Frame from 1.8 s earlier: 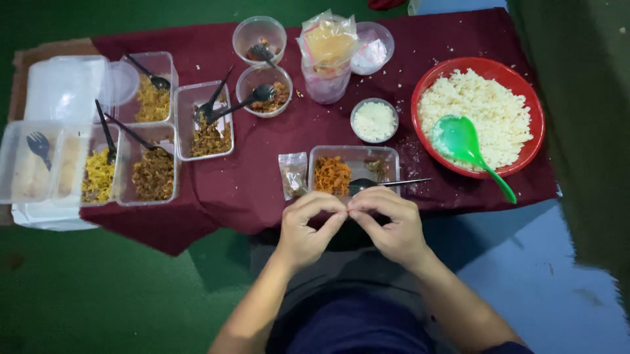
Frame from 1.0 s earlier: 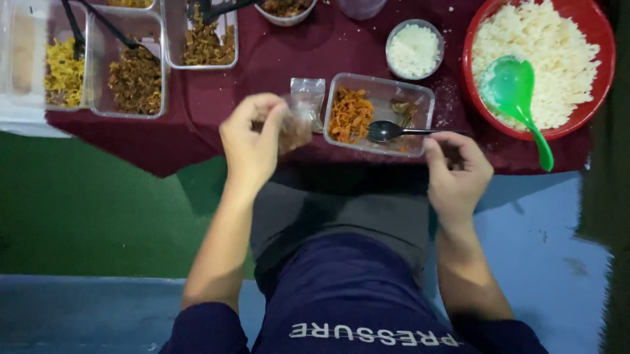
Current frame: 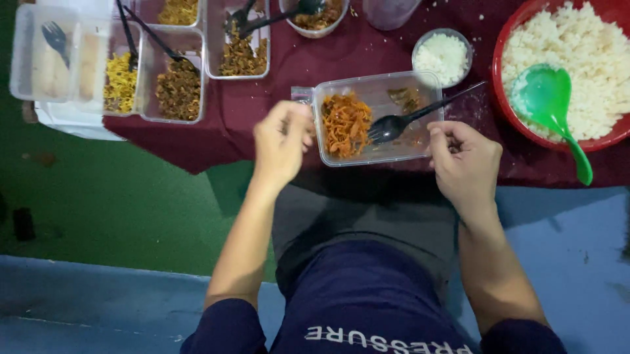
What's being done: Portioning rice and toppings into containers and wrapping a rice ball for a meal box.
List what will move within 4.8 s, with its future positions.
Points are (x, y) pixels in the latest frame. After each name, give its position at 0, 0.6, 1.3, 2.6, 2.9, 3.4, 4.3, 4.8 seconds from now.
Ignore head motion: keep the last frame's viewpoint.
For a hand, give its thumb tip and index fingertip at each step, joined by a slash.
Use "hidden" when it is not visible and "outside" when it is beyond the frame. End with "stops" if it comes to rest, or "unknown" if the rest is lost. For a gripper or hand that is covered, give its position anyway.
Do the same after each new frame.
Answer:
small zip bag of orange topping: (302, 98) (302, 98) (302, 98) (302, 98) (302, 98) (320, 110) (353, 133) (358, 145)
small zip bag of brown topping: (333, 110) (333, 110) (333, 110) (333, 110) (333, 110) (333, 110) (356, 136) (370, 151)
clear rectangular tub of orange topping with spork: (379, 117) (380, 108) (300, 44) outside stops
clear rectangular tub of brown topping with spork: (237, 34) (239, 73) (240, 84) stops
left hand: (305, 109)/(307, 111) (257, 121)/(259, 114) (238, 73)/(238, 86) (217, 38)/(214, 37) (296, 110)/(301, 109) (326, 101)/(327, 87) (353, 118)/(351, 117) (373, 130)/(381, 102)
right hand: (438, 130)/(430, 127) (437, 119)/(428, 115) (395, 86)/(394, 74) (410, 137)/(410, 122) (406, 141)/(406, 128) (399, 144)/(400, 132) (361, 137)/(375, 101) (371, 134)/(365, 125)

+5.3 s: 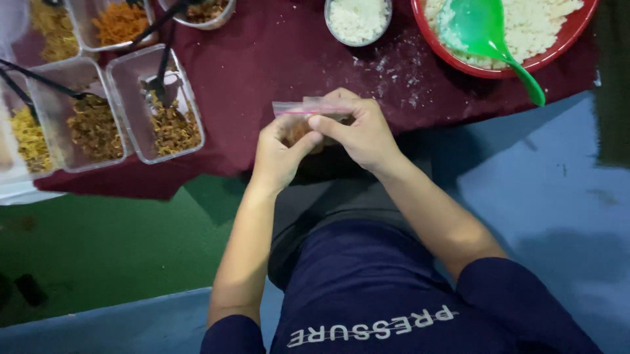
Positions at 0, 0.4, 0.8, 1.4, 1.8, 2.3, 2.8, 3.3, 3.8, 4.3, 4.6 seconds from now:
small zip bag of orange topping: (293, 126) (269, 108) (250, 114) (270, 124) (287, 130) (335, 158) (613, 93) outside outside stops
small zip bag of brown topping: (321, 111) (298, 98) (275, 92) (306, 104) (330, 116) (397, 157) outside outside outside stops
clear plastic rice cup: (357, 17) (357, 17) (355, 13) (391, 122) (441, 134) outside outside outside outside outside outside
molded rice ball: (357, 17) (357, 17) (355, 13) (391, 120) (440, 133) outside outside outside outside outside outside
left hand: (327, 129)/(316, 116) (288, 110)/(286, 95) (253, 105)/(260, 97) (278, 128)/(287, 122) (306, 136)/(315, 128) (440, 175)/(430, 142) outside outside outside outside outside
right hand: (309, 122)/(310, 111) (340, 74)/(401, 22) (331, 42)/outside (364, 150)/(421, 79) (401, 171)/(488, 88) outside outside outside outside outside outside

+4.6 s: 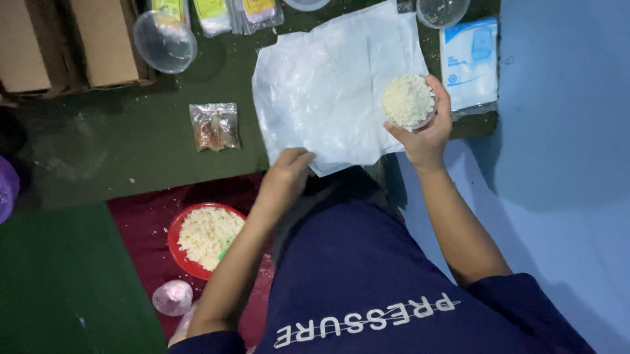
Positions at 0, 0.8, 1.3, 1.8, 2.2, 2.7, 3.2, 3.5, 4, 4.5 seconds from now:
small zip bag of orange topping: (203, 127) (203, 127) (203, 127) (203, 127) (203, 127) (204, 128) (196, 146) stops
clear plastic rice cup: (408, 102) (403, 89) (394, 83) (400, 70) (347, 92) (347, 97) (348, 95) (348, 95) (338, 98) (334, 99)
molded rice ball: (408, 100) (402, 88) (393, 81) (398, 71) (345, 93) (345, 98) (349, 94) (349, 94) (336, 99) (333, 101)
white wrapping paper sheet: (333, 90) (349, 93) stops
empty clear round plastic container: (164, 41) (164, 41) (164, 41) (164, 41) (164, 41) (164, 41) (164, 41) (178, 39) (198, 6) outside
brown cardboard meal box: (108, 41) (108, 41) (108, 41) (108, 41) (108, 41) (108, 41) (108, 41) (108, 41) (108, 41) (118, 59)
left hand: (308, 164)/(314, 158) (333, 136)/(325, 101) (323, 134)/(306, 101) (322, 137)/(305, 99) (320, 139)/(304, 100) (242, 135)/(215, 122) (171, 83)/(182, 93) (177, 59)/(188, 76) (184, 26)/(198, 47) (121, 70)/(137, 81)
right hand: (386, 122)/(436, 78) (388, 115)/(421, 65) (418, 88)/(396, 71) (417, 81)/(406, 41) (329, 111)/(339, 77) (321, 118)/(339, 72) (280, 111)/(276, 76) (300, 117)/(296, 91) (315, 110)/(313, 84) (311, 112)/(308, 87)

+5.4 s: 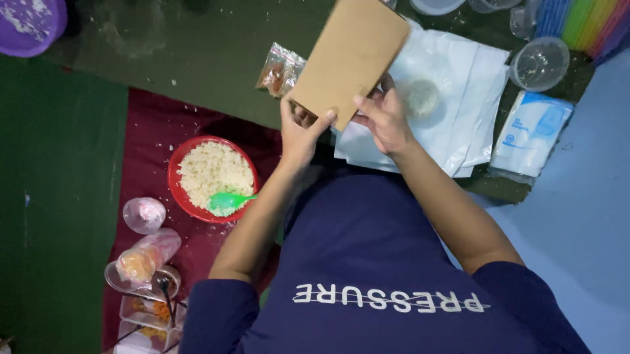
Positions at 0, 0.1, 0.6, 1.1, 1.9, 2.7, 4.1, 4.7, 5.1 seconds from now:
small zip bag of orange topping: (273, 70) (273, 70) (279, 61) (306, 79) (348, 107) (352, 117) (316, 121) (312, 45) (312, 45)
small zip bag of brown topping: (291, 75) (291, 75) (297, 73) (318, 88) (353, 112) (364, 122) (333, 131) (326, 54) (327, 55)
brown cardboard meal box: (349, 61) (359, 60) (372, 76) (312, 68) (317, 64) (289, 59) (289, 59) (298, 62) (294, 62)
left hand: (333, 110)/(304, 89) (323, 109)/(306, 88) (292, 87)/(290, 66) (254, 85)/(249, 74) (308, 103)/(291, 75) (281, 103)/(270, 88) (336, 137)/(330, 120) (316, 60)/(311, 55) (318, 78)/(317, 51)
right hand: (354, 94)/(370, 67) (361, 94)/(374, 72) (376, 102)/(381, 95) (322, 102)/(346, 76) (329, 108)/(344, 94) (371, 112)/(357, 94) (334, 116)/(334, 111) (325, 129)/(329, 107) (330, 128)/(332, 110)

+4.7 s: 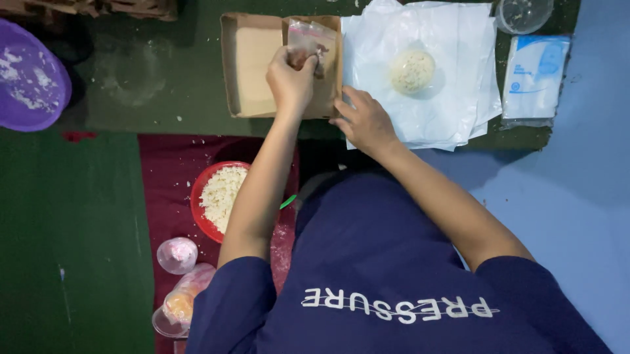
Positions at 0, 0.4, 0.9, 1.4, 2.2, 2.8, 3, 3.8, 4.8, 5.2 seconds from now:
clear plastic rice cup: (412, 72) (412, 72) (412, 72) (414, 68) (409, 74) (406, 73) (407, 74) (436, 75) (546, 82) (546, 82)
left hand: (310, 60)/(305, 57) (316, 76)/(309, 51) (322, 85)/(327, 51) (340, 120)/(336, 101) (368, 118)/(374, 100) (408, 81)/(389, 69) (412, 80)/(388, 71) (417, 88)/(402, 58) (378, 133)/(382, 127) (376, 114)/(379, 113)
right hand: (334, 123)/(333, 100) (338, 121)/(336, 103) (338, 124)/(337, 107) (398, 92)/(437, 50) (389, 96)/(432, 49) (416, 78)/(429, 58) (416, 81)/(425, 59) (451, 82)/(459, 70) (418, 137)/(420, 119) (441, 114)/(439, 110)

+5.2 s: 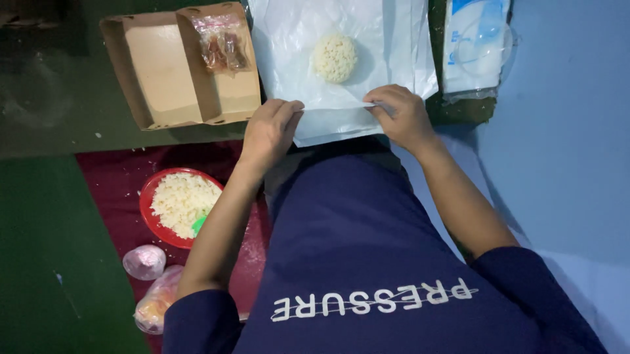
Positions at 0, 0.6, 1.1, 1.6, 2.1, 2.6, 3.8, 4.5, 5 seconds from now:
molded rice ball: (335, 58) (335, 58) (335, 58) (335, 58) (335, 58) hidden (333, 52) (342, 55) (351, 53)
white wrapping paper sheet: (335, 55) (334, 43) (325, 45) (330, 47) (334, 39) (337, 44) (333, 52) (341, 52) (344, 51)
left hand: (298, 113)/(301, 111) (269, 54)/(268, 57) (323, 99)/(333, 75) (308, 26)/(309, 2) (325, 10)/(321, 13) (332, 59)/(334, 54) (320, 49)/(317, 35) (340, 72)/(317, 57) (341, 53)/(332, 24)
right hand: (368, 104)/(365, 101) (366, 29)/(367, 32) (345, 83)/(337, 71) (347, 81)/(341, 60) (352, 77)/(341, 61) (353, 40)/(353, 46) (355, 60)/(351, 56) (357, 63)/(369, 61) (370, 38)/(364, 27)

